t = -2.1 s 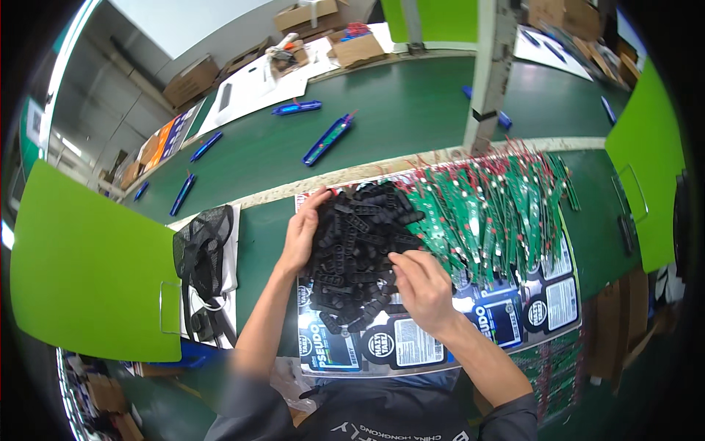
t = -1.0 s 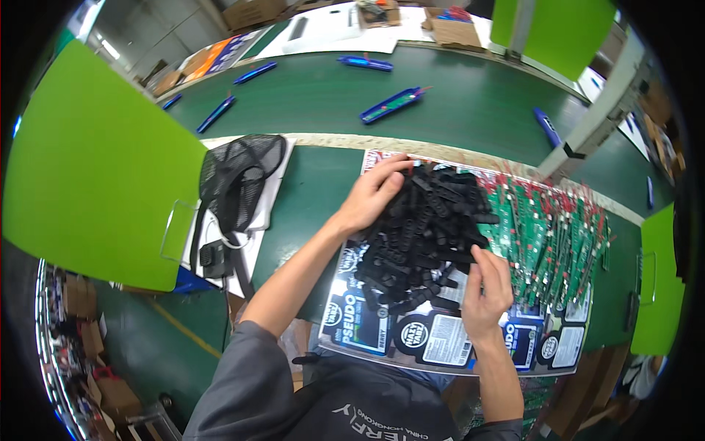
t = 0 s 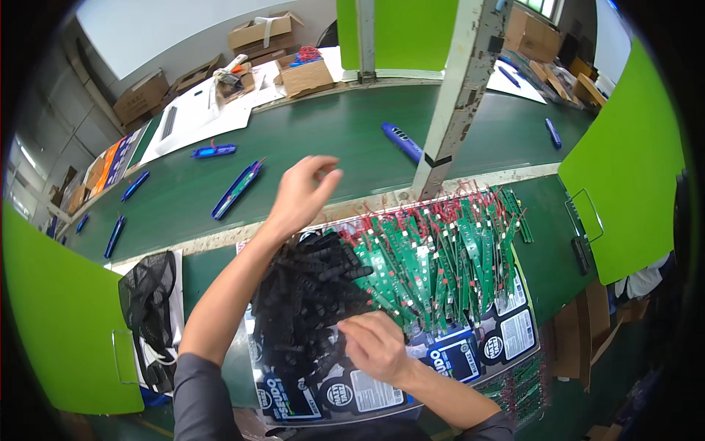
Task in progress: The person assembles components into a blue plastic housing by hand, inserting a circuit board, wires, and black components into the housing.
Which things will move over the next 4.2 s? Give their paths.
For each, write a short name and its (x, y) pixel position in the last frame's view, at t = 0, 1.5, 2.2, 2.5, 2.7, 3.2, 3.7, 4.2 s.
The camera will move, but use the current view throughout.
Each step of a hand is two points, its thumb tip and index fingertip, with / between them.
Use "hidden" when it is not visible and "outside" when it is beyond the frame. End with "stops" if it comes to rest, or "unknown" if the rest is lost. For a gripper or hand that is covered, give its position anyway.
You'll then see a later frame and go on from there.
blue plastic housing: (405, 144) (291, 346) (328, 353) (328, 362) (325, 365) (324, 371) stops
black button pad: (340, 336) (377, 330) (343, 373) (320, 368) (323, 371) (323, 367) stops
green circuit board with wires: hidden hidden hidden hidden hidden hidden (464, 221) (482, 241)
left hand: (337, 175)/(333, 164) (287, 366)/(290, 347) (315, 373)/(316, 353) (325, 379)/(323, 359) (329, 376)/(327, 361) (316, 376)/(315, 368) stops
right hand: (350, 334)/(344, 323) (376, 326)/(366, 312) (361, 371)/(351, 362) (342, 369)/(329, 360) (338, 367)/(336, 358) (385, 336)/(393, 312) (462, 225)/(470, 214) (486, 219)/(484, 201)

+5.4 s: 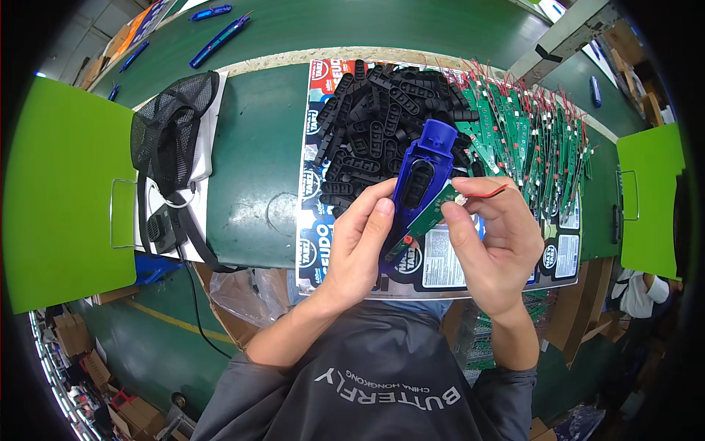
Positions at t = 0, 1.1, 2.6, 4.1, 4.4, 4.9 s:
blue plastic housing: (418, 193) (425, 197) (354, 56) outside stops
black button pad: hidden hidden (436, 183) (441, 181) (450, 183) (470, 183)
green circuit board with wires: (424, 222) (421, 223) (352, 53) outside stops
left hand: (385, 200)/(409, 181) (394, 202)/(414, 183) (332, 83)/(332, 65) (346, 76)/(345, 61) (390, 234)/(401, 170) (422, 228)/(437, 174)
right hand: (449, 210)/(456, 181) (444, 216)/(445, 186) (435, 192)/(437, 174) (440, 186)/(445, 172) (453, 186)/(460, 172) (467, 188)/(476, 174)

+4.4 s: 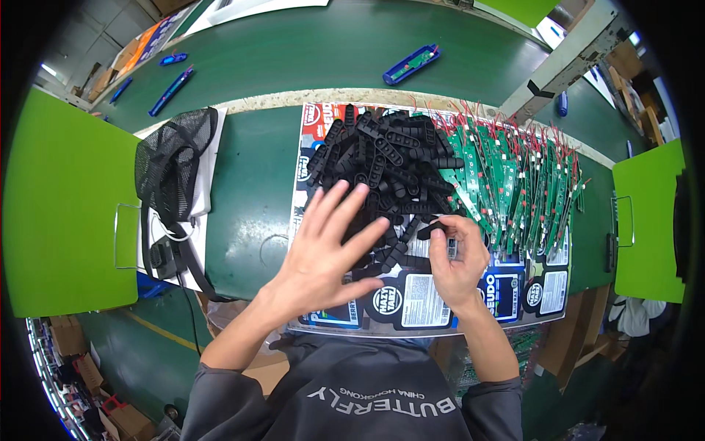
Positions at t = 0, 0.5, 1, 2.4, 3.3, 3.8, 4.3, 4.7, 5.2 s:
blue plastic housing: (562, 104) (562, 104) (562, 104) (562, 104) (562, 104) (562, 104) (562, 104) (562, 104) (519, 59)
black button pad: (432, 229) (452, 230) (452, 233) (437, 228) (445, 228) (444, 227) (439, 229) (434, 241) (439, 250)
left hand: (373, 278)/(382, 220) (404, 272)/(419, 223) (406, 268)/(418, 219) (350, 148)/(349, 118) (338, 132)/(344, 115) (341, 134)/(343, 110) (318, 115)/(335, 106) (450, 79)/(451, 69) (502, 77)/(497, 67)
right hand: (435, 232)/(442, 220) (448, 234)/(458, 221) (449, 234)/(459, 221) (432, 232)/(443, 220) (441, 231)/(449, 219) (439, 230)/(449, 218) (433, 233)/(444, 220) (427, 244)/(437, 231) (410, 257)/(420, 235)

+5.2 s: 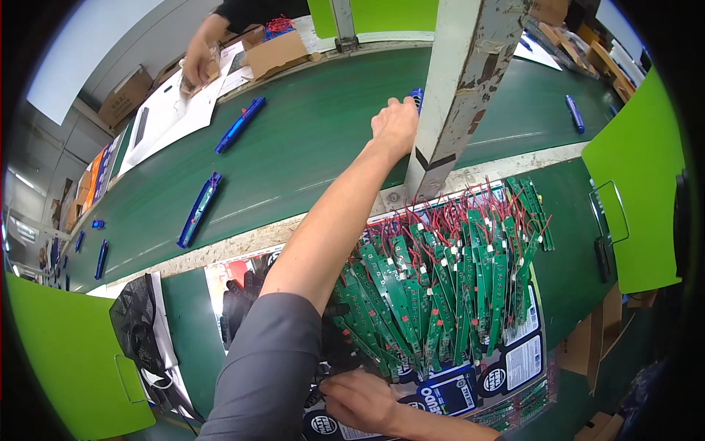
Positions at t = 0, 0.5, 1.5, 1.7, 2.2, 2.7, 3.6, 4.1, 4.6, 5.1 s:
blue plastic housing: (416, 101) (314, 176) (308, 429) outside (306, 435) (305, 435) (291, 422) (286, 423) (294, 422) (299, 420)
black button pad: (350, 390) (356, 399) (327, 406) (327, 415) (315, 397) (313, 399) (311, 384) (308, 387) (313, 388) (315, 388)
green circuit board with wires: hidden hidden hidden hidden hidden (520, 289) (327, 435) (297, 436) stops
left hand: (413, 124)/(406, 113) (307, 170)/(318, 149) (327, 407)/(332, 392) (324, 402)/(326, 395) (306, 409)/(313, 408) (306, 414)/(315, 400) (299, 404)/(316, 380) (284, 400)/(315, 382) (288, 401)/(318, 384) (291, 403)/(319, 379)
right hand: (330, 394)/(325, 384) (339, 386)/(338, 382) (342, 402)/(344, 400) (341, 406)/(357, 394) (498, 298)/(508, 281) (515, 267)/(526, 250) (349, 431)/(349, 412) (316, 426)/(310, 416) stops

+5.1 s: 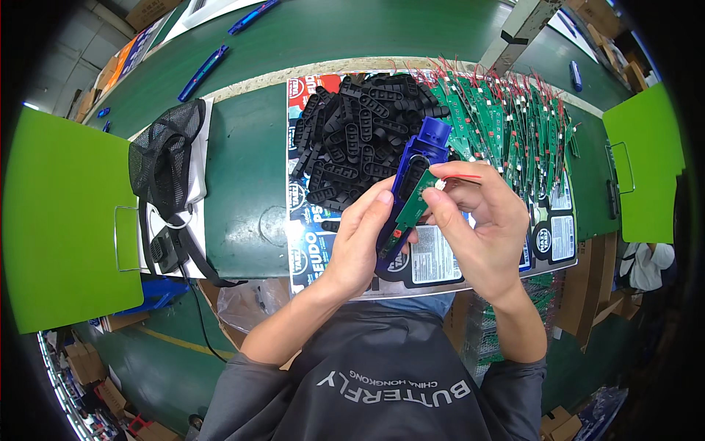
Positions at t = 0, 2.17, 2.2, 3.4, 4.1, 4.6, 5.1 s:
blue plastic housing: (412, 190) (332, 66) (340, 61) (332, 17) stops
green circuit board with wires: (410, 211) (333, 62) (341, 57) (335, 17) stops
left hand: (386, 190)/(411, 177) (323, 85)/(323, 78) (329, 76)/(329, 70) (350, 40)/(347, 31) (348, 159)/(327, 119) (368, 181)/(336, 121) (380, 226)/(373, 148)
right hand: (430, 199)/(432, 172) (412, 193)/(412, 172) (408, 194)/(407, 171) (408, 201)/(405, 183) (419, 189)/(416, 176) (429, 187)/(427, 177) (425, 184)/(424, 172)

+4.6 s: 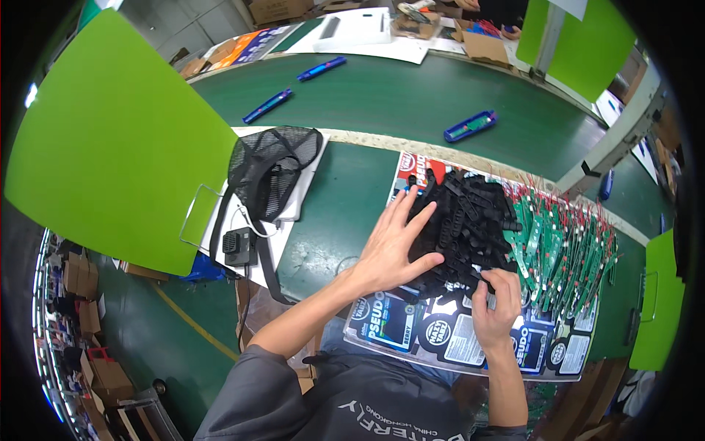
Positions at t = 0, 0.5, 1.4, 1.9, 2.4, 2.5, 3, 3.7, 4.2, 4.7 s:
blue plastic housing: (606, 184) (606, 184) (606, 184) (606, 184) (606, 184) (606, 184) (606, 184) (606, 184) (596, 153) (578, 165)
left hand: (439, 264)/(431, 205) (434, 302)/(453, 239) (430, 199)/(424, 164) (422, 199)/(425, 174) (425, 195)/(423, 172) (423, 192)/(422, 172) (404, 161)/(410, 159) (553, 149)/(547, 140) (556, 159)/(557, 135) (479, 152)/(484, 146)
right hand: (484, 284)/(486, 275) (482, 280)/(485, 271) (479, 280)/(483, 272) (473, 280)/(477, 271) (477, 280)/(482, 265) (476, 280)/(482, 265) (471, 282)/(478, 271) (454, 290)/(465, 275) (457, 292)/(465, 279) (481, 283)/(490, 274)

